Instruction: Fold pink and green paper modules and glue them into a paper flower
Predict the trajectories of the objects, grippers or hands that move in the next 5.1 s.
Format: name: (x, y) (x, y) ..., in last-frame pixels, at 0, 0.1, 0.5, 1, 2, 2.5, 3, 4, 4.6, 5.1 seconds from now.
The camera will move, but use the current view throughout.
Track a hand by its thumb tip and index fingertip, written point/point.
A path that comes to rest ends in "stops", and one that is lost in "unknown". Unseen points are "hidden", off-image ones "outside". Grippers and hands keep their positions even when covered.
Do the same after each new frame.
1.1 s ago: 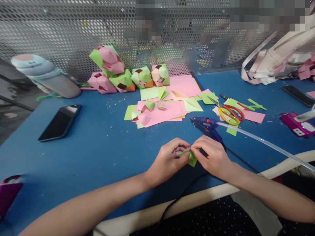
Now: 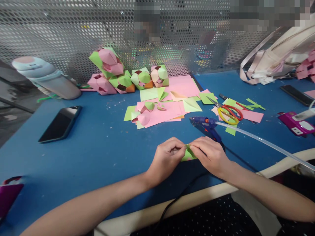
blue hot glue gun: (206, 125) (206, 125) (206, 125) (206, 125) (206, 125) (200, 127) (194, 129) (104, 119) (101, 118) (101, 117)
pink paper module with green lining: (188, 153) (187, 152) (187, 156) (188, 155) (168, 114) (166, 115) stops
left hand: (185, 147)/(186, 152) (185, 146)/(185, 151) (187, 147)/(190, 150) (189, 150)/(191, 145) (169, 117)/(168, 112) (168, 136)/(169, 132) (185, 213)/(191, 208) (57, 175)/(67, 172) (104, 169)/(111, 165) (146, 152)/(151, 150)
right hand: (192, 149)/(189, 147) (192, 149)/(189, 145) (192, 149)/(192, 154) (194, 149)/(195, 155) (219, 154)/(212, 151) unknown

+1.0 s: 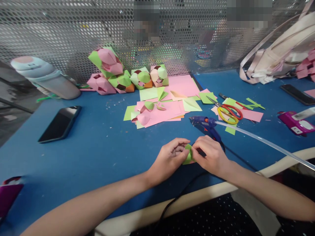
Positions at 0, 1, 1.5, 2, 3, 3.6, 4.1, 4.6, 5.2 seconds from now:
blue hot glue gun: (205, 125) (205, 125) (200, 127) (194, 129) (103, 118) (101, 118) stops
pink paper module with green lining: (188, 154) (168, 114) (165, 114) (165, 114) (165, 114) (165, 114) (165, 114) (164, 113) (173, 113)
left hand: (188, 149)/(191, 145) (169, 116)/(168, 112) (167, 136)/(169, 132) (184, 212)/(190, 208) (56, 175)/(67, 172) (103, 168)/(110, 165) (146, 151)/(151, 150) (158, 111)/(159, 115) (158, 111)/(162, 110)
right hand: (193, 148)/(194, 155) (219, 153)/(212, 150) unknown

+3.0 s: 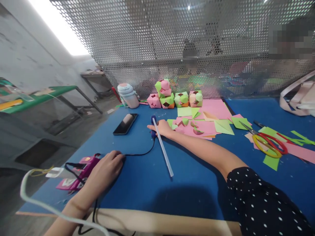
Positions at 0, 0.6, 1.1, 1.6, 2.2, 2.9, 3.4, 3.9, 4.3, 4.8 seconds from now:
pink paper module with green lining: (198, 131) (198, 131) (198, 131) (197, 130) (207, 131) (211, 127) (211, 129) stops
green paper module with pink lining: (194, 124) (194, 124) (194, 124) (194, 124) (195, 124) (200, 128) (200, 136) (200, 136) (200, 134) (199, 132)
left hand: (121, 159)/(125, 159) (150, 164)/(153, 164) (182, 160)/(185, 160) (194, 127)/(194, 131) (194, 128)/(196, 127) (198, 126)/(197, 126) (200, 129)/(200, 129) (202, 135)/(202, 130) (202, 135)/(202, 129) (202, 132)/(201, 127)
right hand: (146, 126)/(154, 131) (149, 129)/(154, 133) (186, 137)/(183, 136) (200, 134)/(197, 134) (212, 130)/(209, 131) (216, 127)/(216, 127) (215, 128)/(213, 127) (214, 127)/(210, 124) (213, 128)/(210, 124) (212, 131)/(210, 125)

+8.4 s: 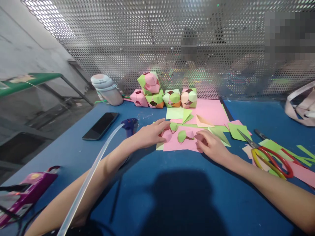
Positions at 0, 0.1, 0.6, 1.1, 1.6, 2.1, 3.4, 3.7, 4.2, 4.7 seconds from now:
pink paper module with green lining: (190, 135) (191, 135) (190, 133) (190, 131) stops
pale green creased paper: (220, 135) (220, 135) (220, 135) (220, 135) (219, 136) (216, 147) (223, 130) stops
bright green paper square: (240, 132) (240, 132) (240, 132) (240, 132) (240, 132) (240, 132) (240, 132) (240, 132) (239, 131) (224, 156)
left hand: (166, 139)/(173, 126) (169, 137)/(174, 123) (189, 146)/(197, 141) (190, 139)/(194, 138) (199, 147)/(202, 147) (199, 150)/(197, 159) (205, 176)/(208, 177) (202, 173)/(209, 175) (207, 174)/(209, 173) (213, 162)/(219, 158)
right hand: (200, 141)/(196, 135) (200, 141)/(196, 136) (229, 120)/(222, 116) (221, 119)/(218, 120) (226, 132)/(231, 139) (222, 141)/(233, 150) (237, 132)/(231, 129) (264, 124)/(258, 124) (238, 139)/(237, 139) (233, 174)/(228, 174)

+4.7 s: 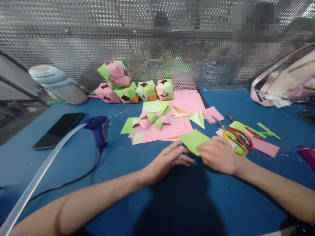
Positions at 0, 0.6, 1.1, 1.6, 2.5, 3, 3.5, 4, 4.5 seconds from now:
bright green paper square: (195, 141) (187, 150) (189, 149) (186, 147) (186, 151) (186, 154) (188, 152) (187, 153) (187, 143)
left hand: (185, 148)/(192, 144) (182, 149)/(186, 143) (180, 144)/(181, 140) (182, 142)/(188, 141) (175, 149)/(184, 145) (175, 152)/(184, 149) (175, 153)/(178, 153) (178, 158)/(184, 146) (178, 143)/(176, 146)
right hand: (204, 155)/(199, 156) (195, 146)/(194, 143) (197, 144)/(193, 141) (196, 154)/(190, 156) (195, 146)/(187, 141) (194, 149)/(184, 148) (201, 147)/(198, 147) (198, 154)/(190, 146) (193, 145)/(192, 129)

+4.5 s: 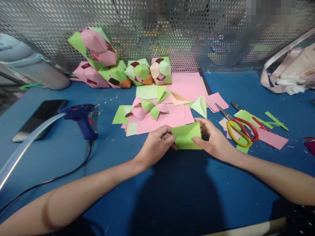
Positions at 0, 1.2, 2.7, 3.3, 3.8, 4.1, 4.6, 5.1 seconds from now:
bright green paper square: (187, 136) (189, 140) (185, 146) stops
left hand: (176, 135)/(175, 139) (180, 142)/(180, 139) (171, 138)/(177, 141) (169, 138)/(173, 142) stops
right hand: (194, 138)/(193, 120) (196, 139)/(191, 126) (195, 145)/(187, 144) (196, 147)/(189, 148) stops

